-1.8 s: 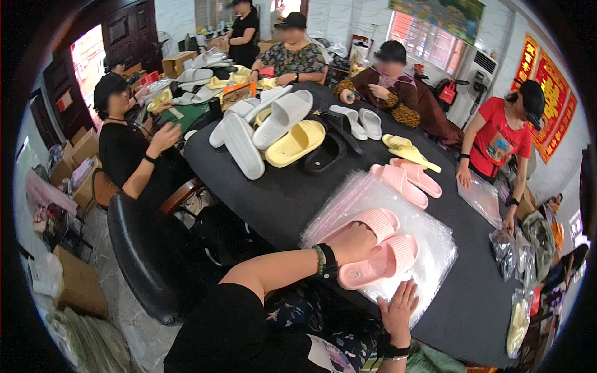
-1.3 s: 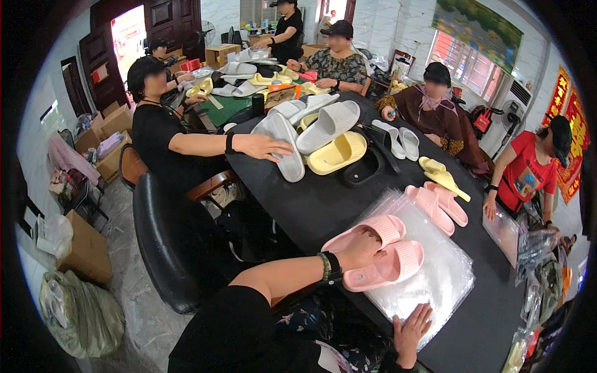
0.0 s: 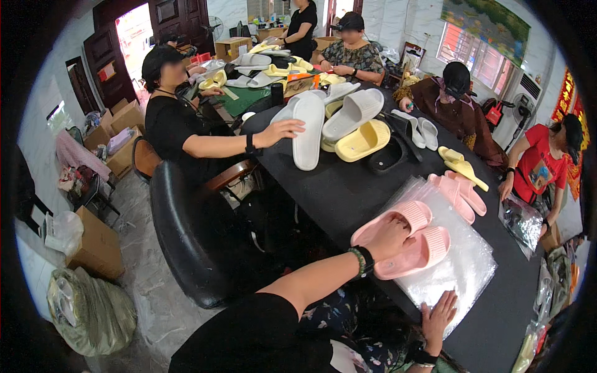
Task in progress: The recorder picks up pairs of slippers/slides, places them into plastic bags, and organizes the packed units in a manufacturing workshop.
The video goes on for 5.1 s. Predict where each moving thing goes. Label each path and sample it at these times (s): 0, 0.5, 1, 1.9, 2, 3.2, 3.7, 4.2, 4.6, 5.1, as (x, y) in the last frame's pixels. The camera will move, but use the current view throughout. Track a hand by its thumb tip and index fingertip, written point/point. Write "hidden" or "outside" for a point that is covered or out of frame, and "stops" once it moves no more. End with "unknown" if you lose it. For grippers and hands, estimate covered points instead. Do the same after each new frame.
pair of pink slides: (403, 241) (401, 241) (402, 240) (399, 141) (398, 131) (370, 119) stops
left hand: (413, 240)/(410, 230) (414, 239)/(408, 231) (413, 239)/(410, 228) (403, 141)/(390, 136) (399, 128)/(387, 122) (384, 131)/(373, 106) (437, 262)/(446, 240) (426, 260)/(431, 239) unknown

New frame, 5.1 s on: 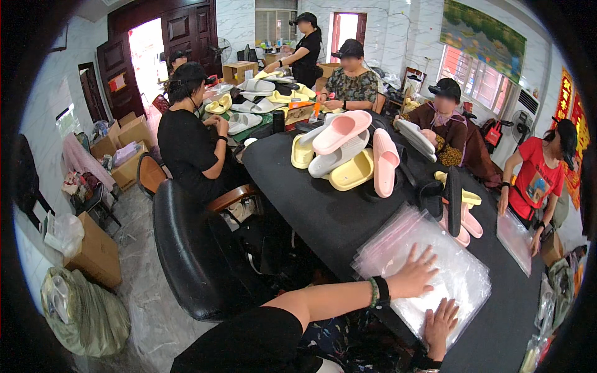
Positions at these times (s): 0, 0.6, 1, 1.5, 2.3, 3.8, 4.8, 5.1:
stack of clear plastic bags: (424, 275) (424, 275) (427, 277) (434, 279) (431, 275) (431, 281) (432, 285) (429, 281)
left hand: (428, 288)/(433, 268) (422, 301)/(431, 284) (394, 247)/(379, 219) (403, 250)/(390, 231) (407, 251)/(395, 243) (404, 255)/(390, 256) (385, 260)/(403, 257) (399, 252)/(396, 252)

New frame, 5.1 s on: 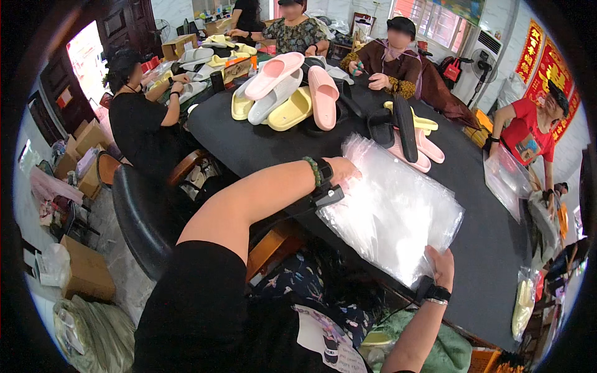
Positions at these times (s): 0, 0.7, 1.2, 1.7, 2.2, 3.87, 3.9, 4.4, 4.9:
stack of clear plastic bags: (392, 211) (388, 213) (374, 237) (380, 247) (391, 245) (391, 289) (391, 289) (390, 289) (407, 262)
left hand: (356, 185)/(353, 186) (351, 191)/(343, 195) (329, 220)/(323, 224) (336, 218)/(335, 207) (360, 215)/(351, 190) (354, 263)/(347, 265) (353, 265)/(347, 267) (347, 265)/(348, 262) (357, 244)/(363, 234)
right hand: (429, 247)/(434, 242) (432, 251)/(433, 246) (420, 281)/(428, 270) (419, 295)/(427, 285) (419, 304)/(423, 297) (400, 349)/(404, 343) (399, 349)/(403, 343) (394, 346)/(393, 342) (421, 339)/(433, 330)

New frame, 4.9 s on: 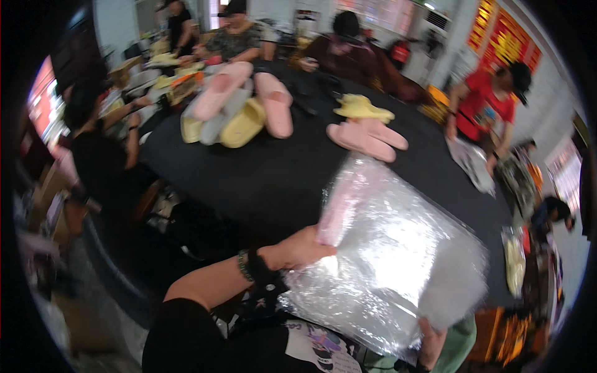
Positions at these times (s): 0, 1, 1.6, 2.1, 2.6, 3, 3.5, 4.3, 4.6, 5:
stack of clear plastic bags: (390, 256) (251, 104) (269, 120) (280, 122) (263, 90) (120, 72) (77, 114) (117, 110) (120, 115) (121, 116)
left hand: (337, 252)/(340, 239) (217, 154)/(218, 142) (221, 154)/(232, 147) (250, 161)/(251, 157) (242, 149)/(244, 132) (186, 116)/(184, 99) (130, 139)/(127, 129) (147, 138)/(144, 134) (151, 142)/(147, 137) (151, 143)/(148, 139)
right hand: (422, 322)/(431, 311) (379, 131)/(378, 121) (390, 109)/(384, 109) (385, 106)/(378, 102) (369, 63)/(353, 61) (397, 135)/(372, 142) (327, 224)/(335, 204) unknown

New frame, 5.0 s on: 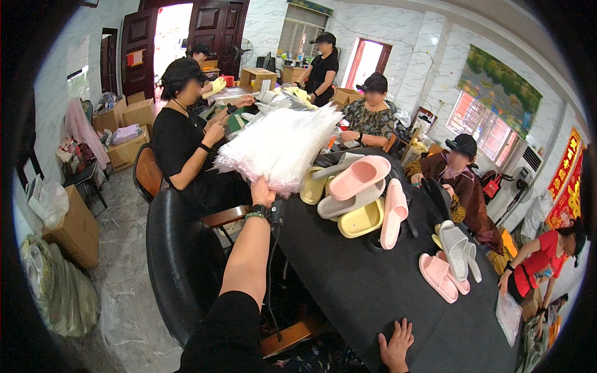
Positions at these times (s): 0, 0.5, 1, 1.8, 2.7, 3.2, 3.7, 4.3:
stack of clear plastic bags: (278, 146) (270, 143) (263, 148) (239, 106) stops
left hand: (268, 174)/(266, 167) (261, 173)/(261, 168) (255, 178)/(257, 174) (258, 146)/(244, 153) (338, 178)/(332, 168) (328, 192)/(329, 185) (352, 217)/(353, 209) (383, 262)/(386, 254)

